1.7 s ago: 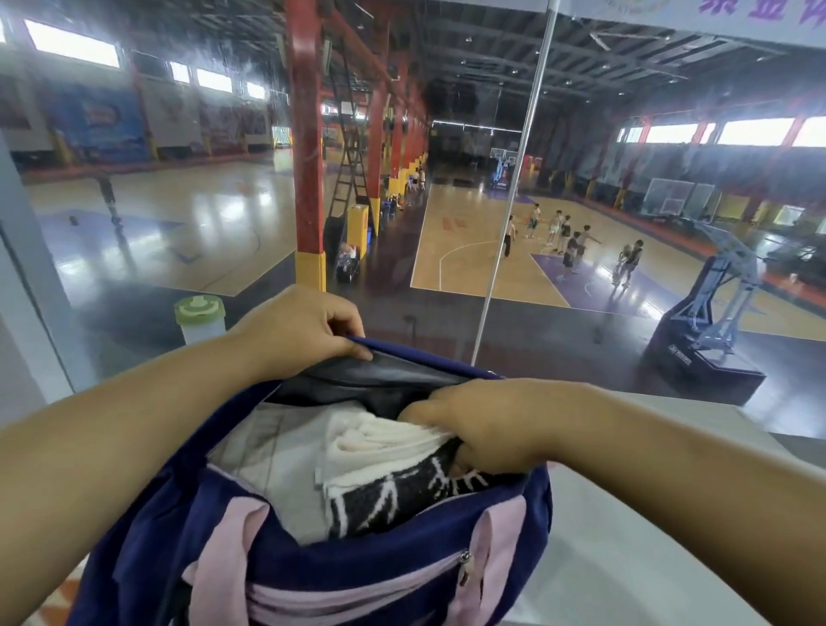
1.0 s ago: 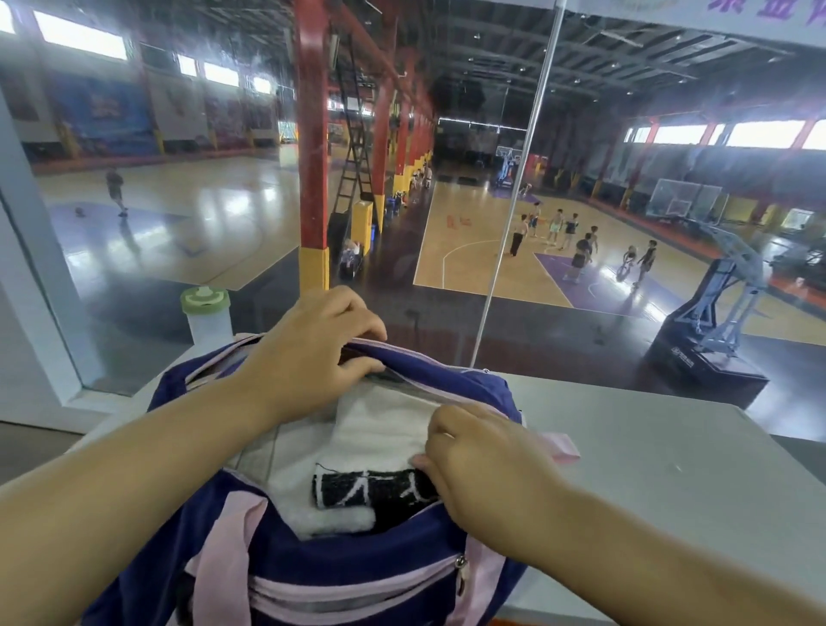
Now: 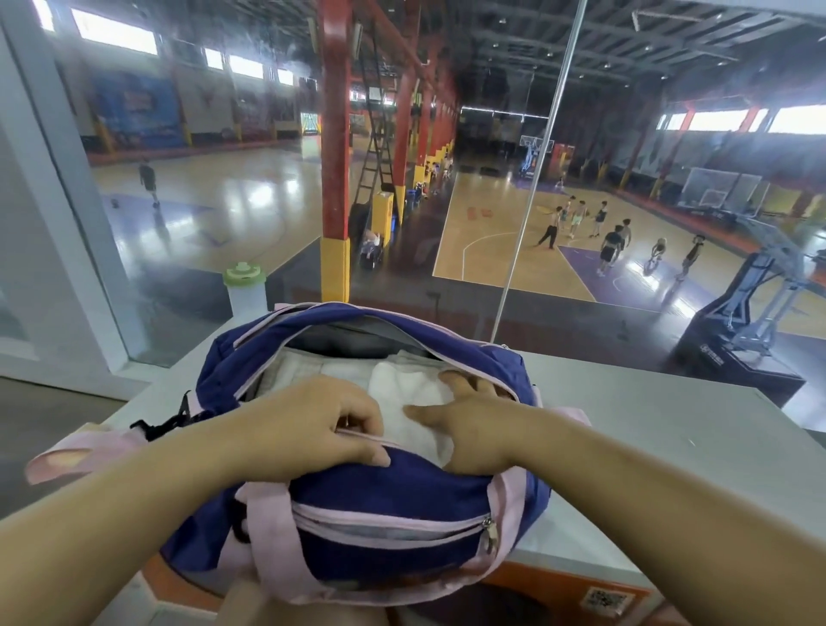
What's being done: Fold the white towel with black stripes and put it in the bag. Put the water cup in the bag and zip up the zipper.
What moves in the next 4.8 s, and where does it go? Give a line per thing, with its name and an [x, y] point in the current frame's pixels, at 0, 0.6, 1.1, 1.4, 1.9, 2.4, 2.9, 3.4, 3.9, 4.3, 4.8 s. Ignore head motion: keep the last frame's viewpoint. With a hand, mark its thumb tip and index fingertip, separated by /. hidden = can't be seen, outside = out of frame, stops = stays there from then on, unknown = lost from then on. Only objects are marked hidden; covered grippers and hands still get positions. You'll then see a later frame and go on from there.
navy duffel bag with pink straps: [361, 454] [350, 412] [293, 345] [293, 345] [293, 345] [357, 382] [344, 402] [333, 394] [325, 398] [328, 399] [353, 411]
white towel with black stripes: [410, 410] [423, 423] stops
clear water cup with green lid: [246, 293] [246, 293] [246, 293] [242, 291] [276, 291] [334, 270] [311, 269] [297, 314] [297, 340] [287, 337] [298, 319]
left hand: [394, 454]/[379, 456] [296, 332]/[287, 333] [218, 301]/[204, 303] [195, 291]/[181, 295] [223, 294]/[213, 299] [279, 322]/[274, 323] [277, 315]/[285, 309] [251, 345]/[282, 296] [247, 346]/[278, 290] [262, 348]/[273, 304] [350, 370]/[352, 344]
right hand: [434, 462]/[400, 403] [357, 312]/[349, 301] [271, 281]/[276, 269] [223, 287]/[231, 244] [260, 292]/[251, 257] [328, 288]/[321, 232] [315, 292]/[325, 224] [303, 335]/[276, 291] [306, 345]/[281, 327] [284, 335]/[282, 331] [390, 348]/[389, 345]

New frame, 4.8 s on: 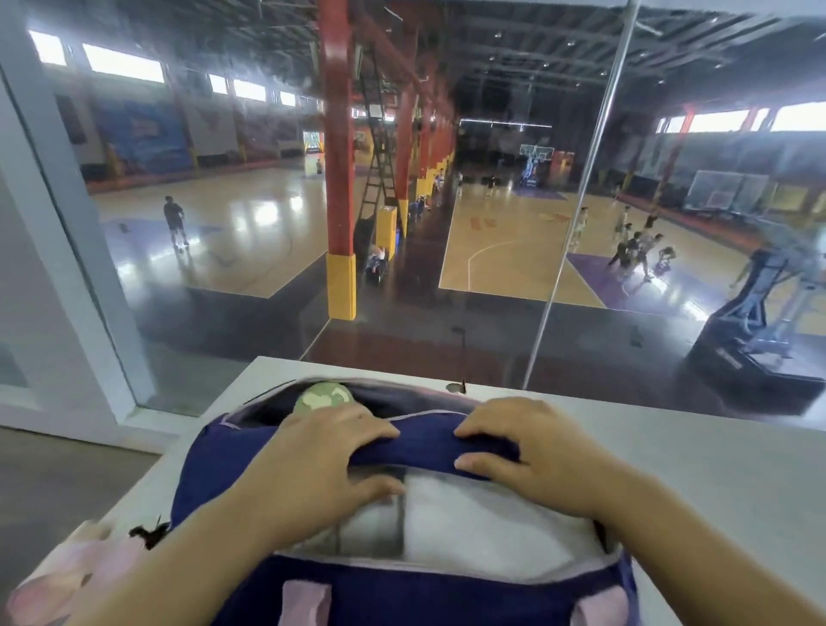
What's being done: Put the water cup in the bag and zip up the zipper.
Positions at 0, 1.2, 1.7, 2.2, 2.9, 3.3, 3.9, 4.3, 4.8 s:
navy duffel bag with pink straps: [407, 523] [407, 520] [406, 516] [404, 513] [415, 522] [422, 527] [435, 538] [414, 562] [398, 576]
left hand: [408, 486]/[402, 436] [548, 457]/[524, 441] [577, 461]/[541, 449] [560, 471]/[541, 454] [567, 453]/[548, 463] [487, 420]/[472, 428] [349, 420]/[337, 432] [304, 446]/[292, 459] [262, 479]/[240, 508]
right hand: [457, 456]/[446, 436] [566, 406]/[556, 422] [576, 468]/[568, 432] [583, 430]/[575, 435] [567, 461]/[571, 450] [614, 450]/[591, 452] [507, 431]/[491, 410] [418, 438]/[396, 430] [443, 442]/[431, 448]

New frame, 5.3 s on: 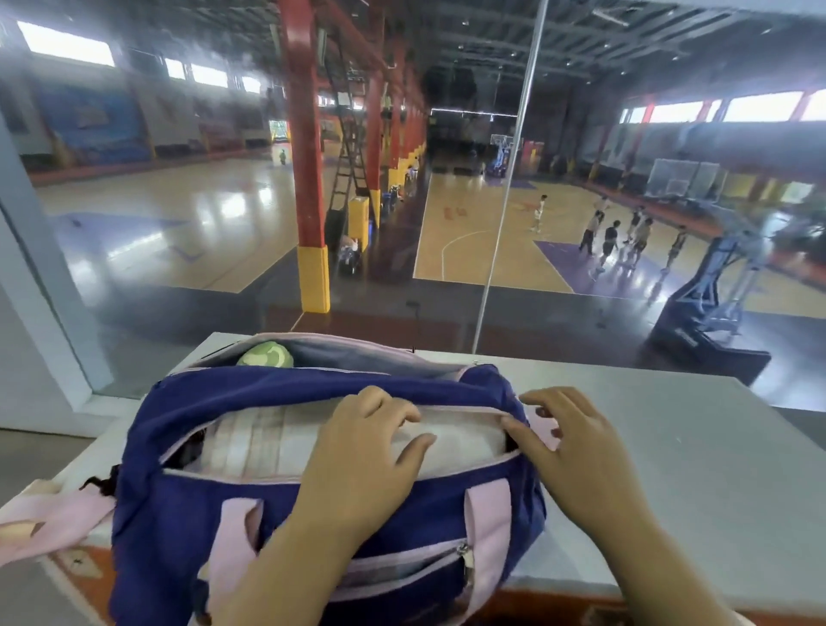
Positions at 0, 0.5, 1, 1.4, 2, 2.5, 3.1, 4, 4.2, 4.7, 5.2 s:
navy duffel bag with pink straps: [329, 471] [351, 468] [369, 471] [370, 471] [351, 477] [348, 480] [355, 475] [342, 456] [339, 441] [359, 427] [356, 439]
left hand: [436, 430]/[425, 415] [542, 439]/[525, 422] [564, 445]/[550, 442] [542, 418]/[536, 432] [385, 423]/[390, 433] [324, 430]/[324, 448] [138, 469]/[145, 494] [419, 383]/[419, 379] [474, 345]/[469, 356] [492, 361]/[484, 370] [424, 339]/[418, 350]
right hand: [509, 417]/[514, 404] [531, 446]/[528, 451] [562, 417]/[562, 447] [535, 455]/[524, 416] [553, 433]/[534, 426] [418, 430]/[405, 433] [357, 453]/[351, 456] [509, 383]/[512, 382] [507, 380]/[509, 366] [490, 384]/[489, 374] [504, 369]/[496, 370]

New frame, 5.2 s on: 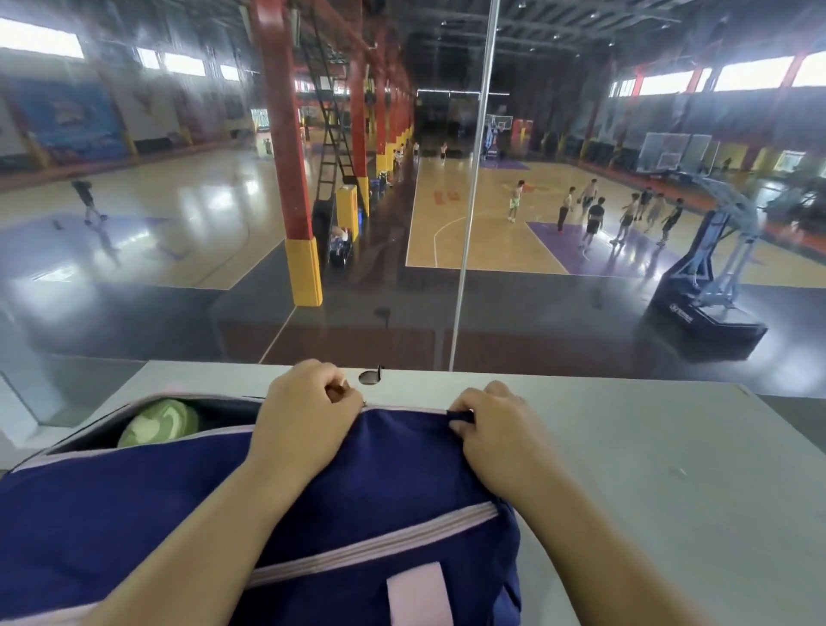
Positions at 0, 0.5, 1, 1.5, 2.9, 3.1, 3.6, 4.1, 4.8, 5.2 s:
navy duffel bag with pink straps: [258, 529] [240, 546] [255, 552] [268, 557] [257, 519] [234, 541] [244, 539] [244, 543] [257, 539] [255, 550]
left hand: [350, 384]/[343, 399] [267, 390]/[251, 412] [119, 412]/[105, 447] outside [300, 480]/[298, 439] [396, 533]/[385, 502] [446, 547]/[393, 521] [445, 607]/[425, 528] [300, 528]/[322, 508] [369, 538]/[359, 510]
right hand: [456, 413]/[448, 412] [311, 424]/[314, 415] [253, 426]/[268, 417] [272, 432]/[278, 432] [401, 464]/[406, 415] [425, 498]/[415, 465] [445, 504]/[424, 471] [425, 550]/[406, 491] [409, 538]/[392, 482] [398, 545]/[387, 489]

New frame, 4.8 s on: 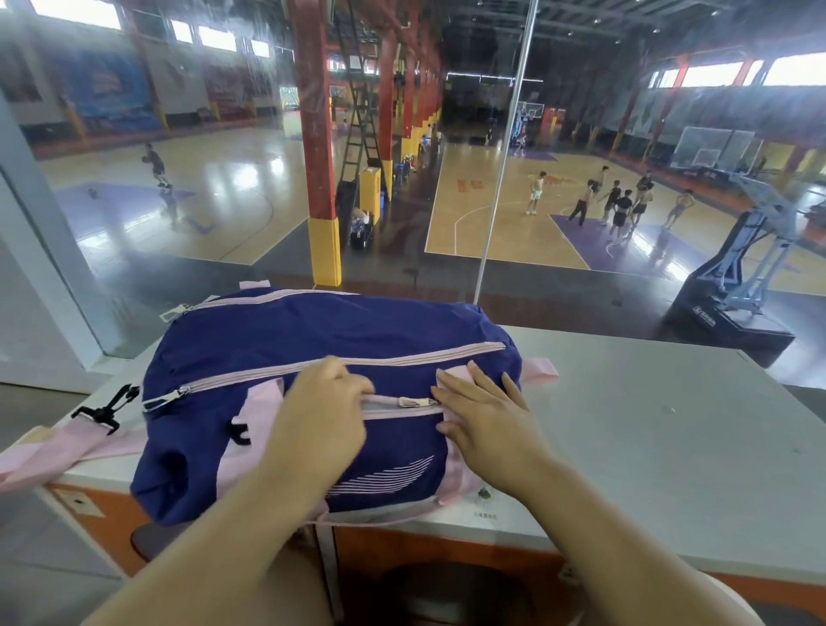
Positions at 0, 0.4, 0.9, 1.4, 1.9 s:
navy duffel bag with pink straps: [325, 398] [325, 402] [321, 403] [337, 401] [335, 411]
left hand: [360, 387]/[375, 380] [412, 398]/[402, 385] [424, 390]/[414, 398] [286, 399]/[275, 421] [293, 422]/[284, 404]
right hand: [440, 410]/[427, 374] [431, 413]/[422, 378] [437, 412]/[426, 375] [447, 415]/[436, 376] [442, 425]/[427, 393]

